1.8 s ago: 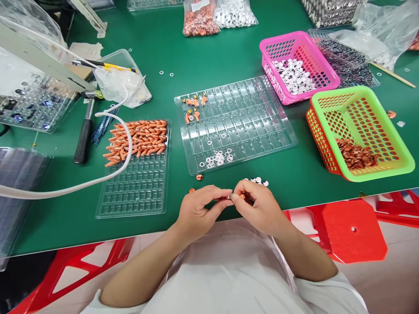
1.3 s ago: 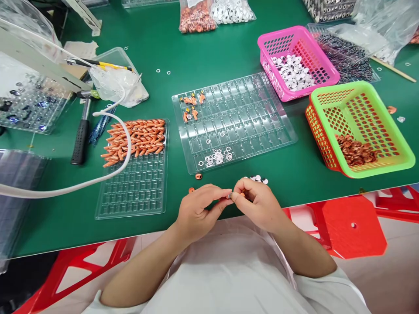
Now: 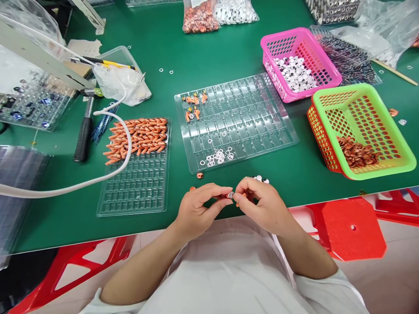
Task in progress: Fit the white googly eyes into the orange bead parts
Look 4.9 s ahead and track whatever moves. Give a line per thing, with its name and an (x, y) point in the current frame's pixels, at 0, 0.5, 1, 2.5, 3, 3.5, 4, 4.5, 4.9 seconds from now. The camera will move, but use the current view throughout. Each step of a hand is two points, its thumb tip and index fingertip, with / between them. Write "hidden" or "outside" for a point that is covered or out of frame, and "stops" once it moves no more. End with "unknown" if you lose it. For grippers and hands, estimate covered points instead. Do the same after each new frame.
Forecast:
orange stemmed bead part: (242, 196) (243, 198) (243, 198) (242, 197) (251, 201) (250, 201) (243, 196) stops
left hand: (229, 200)/(234, 193) (228, 200)/(236, 193) (229, 200)/(237, 196) (230, 202)/(234, 197) (226, 197)/(225, 189) (225, 196)/(226, 190) (228, 201)/(231, 194) (229, 201)/(237, 194) (229, 198)/(239, 192)
right hand: (236, 196)/(239, 202) (236, 198)/(239, 204) (236, 198)/(239, 204) (235, 198)/(238, 204) (244, 188)/(250, 197) (244, 189)/(250, 197) (234, 196)/(238, 203) stops

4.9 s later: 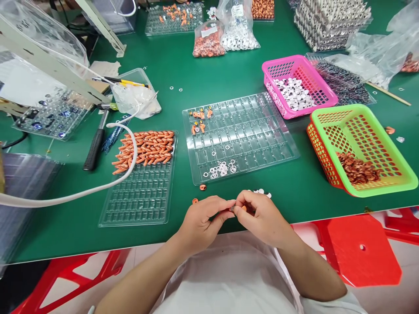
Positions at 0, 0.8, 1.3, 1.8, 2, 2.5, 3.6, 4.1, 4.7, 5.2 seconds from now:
round orange bead cap: (232, 209) (238, 219) (235, 220) (235, 213) (234, 211) (236, 211) (230, 214) (231, 217) (230, 213) (237, 213)
orange stemmed bead part: (244, 208) (245, 225) (246, 227) (250, 213) (248, 212) (248, 213) (237, 208) (236, 211) (234, 212) (242, 208)
left hand: (231, 211)/(242, 205) (239, 221)/(248, 215) (238, 223)/(246, 220) (236, 220)/(242, 210) (235, 216)/(239, 208) (236, 215)/(240, 208) (233, 208)/(232, 206) (234, 207)/(234, 208) (232, 210)/(232, 210) (240, 211)/(240, 209)
right hand: (236, 208)/(241, 215) (242, 215)/(242, 218) (242, 217)/(243, 220) (242, 214)/(246, 223) (241, 214)/(245, 222) (242, 212)/(246, 220) (240, 207)/(235, 198) (240, 208)/(236, 204) (238, 209)/(236, 209) (243, 204)/(240, 201)

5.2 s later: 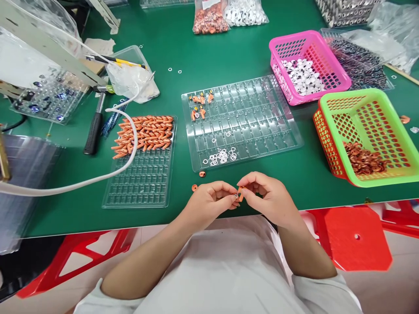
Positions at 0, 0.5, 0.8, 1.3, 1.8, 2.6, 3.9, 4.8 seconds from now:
orange stemmed bead part: (241, 194) (240, 193) (239, 196) (244, 194) (241, 195) (238, 209) hidden (235, 199)
left hand: (239, 198)/(239, 196) (237, 202)/(238, 199) (233, 204)/(237, 203) (239, 199)/(240, 190) (234, 200)/(242, 192) (238, 208)/(246, 211) (238, 205)/(244, 199) (231, 194)/(233, 198)
right hand: (242, 191)/(239, 189) (241, 190)/(237, 187) (240, 192)/(237, 190) (246, 189)/(244, 187) (242, 196)/(239, 196) (240, 207)/(238, 210) (238, 198)/(233, 203) (244, 200)/(239, 185)

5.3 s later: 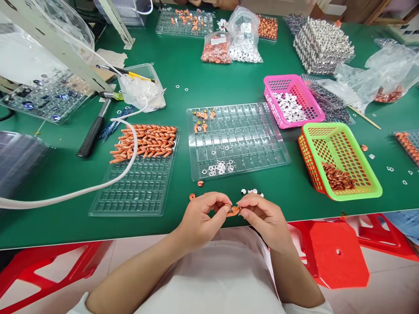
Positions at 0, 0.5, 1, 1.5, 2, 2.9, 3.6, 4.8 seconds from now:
round orange bead cap: (229, 211) (236, 204) (237, 209) (237, 214) (236, 199) (235, 203) (239, 209) hidden
orange stemmed bead part: (234, 211) (241, 199) (237, 208) (236, 207) (242, 201) (237, 203) (237, 200) (237, 196)
left hand: (228, 206)/(231, 210) (234, 206)/(235, 206) (240, 213)/(243, 212) (240, 210)/(241, 207) (239, 201)/(239, 198) (233, 205)/(241, 197) (233, 201)/(238, 197) (235, 196)/(239, 192)
right hand: (244, 211)/(239, 207) (248, 202)/(246, 199) (244, 211)/(237, 209) (246, 213)/(240, 206) (244, 206)/(241, 199) (233, 210)/(238, 207) (242, 206)/(239, 199) (243, 205)/(239, 202)

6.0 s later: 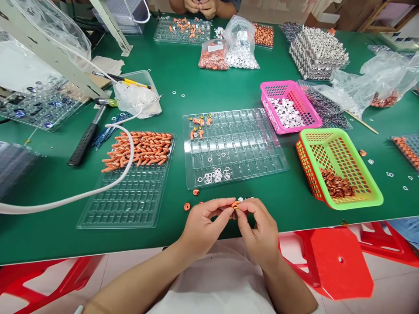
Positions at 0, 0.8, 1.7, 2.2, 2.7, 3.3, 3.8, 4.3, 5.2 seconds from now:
left hand: (233, 210)/(239, 203) (235, 215)/(239, 210) (230, 213)/(235, 207) (230, 212)/(239, 207) (229, 215)/(237, 210) (229, 215)/(234, 211) (231, 212)/(233, 209) (227, 214)/(235, 211) (233, 207)/(233, 204)
right hand: (241, 212)/(236, 212) (237, 213)/(235, 215) (234, 212)/(233, 216) (236, 212)/(237, 216) (235, 214)/(238, 218) (234, 214)/(235, 218) (234, 213)/(234, 216) (234, 214)/(238, 220) (236, 224)/(229, 217)

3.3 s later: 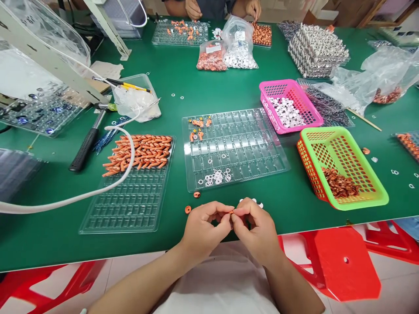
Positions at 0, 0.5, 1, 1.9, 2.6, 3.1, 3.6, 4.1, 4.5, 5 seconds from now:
round orange bead cap: (231, 222) (231, 223) (232, 220) (233, 215) (239, 215) (239, 214) (242, 212) (241, 211) (239, 211) (242, 213)
orange stemmed bead part: (232, 212) (231, 212) (233, 215) (234, 207) (236, 207) (240, 207) (241, 209) (241, 204) (239, 206) (240, 209)
left hand: (230, 218)/(235, 214) (232, 215)/(234, 211) (228, 217)/(236, 213) (234, 210)/(234, 207) (233, 210)/(238, 205) (233, 214)/(240, 209) (235, 212)/(241, 207) (234, 211)/(242, 205) (233, 213)/(243, 204) (234, 216)/(244, 212)
right hand: (235, 217)/(237, 221) (235, 216)/(235, 219) (235, 216)/(239, 222) (237, 227)/(230, 220) (242, 218)/(242, 213) (242, 221)/(242, 214) (243, 217)/(242, 214) stops

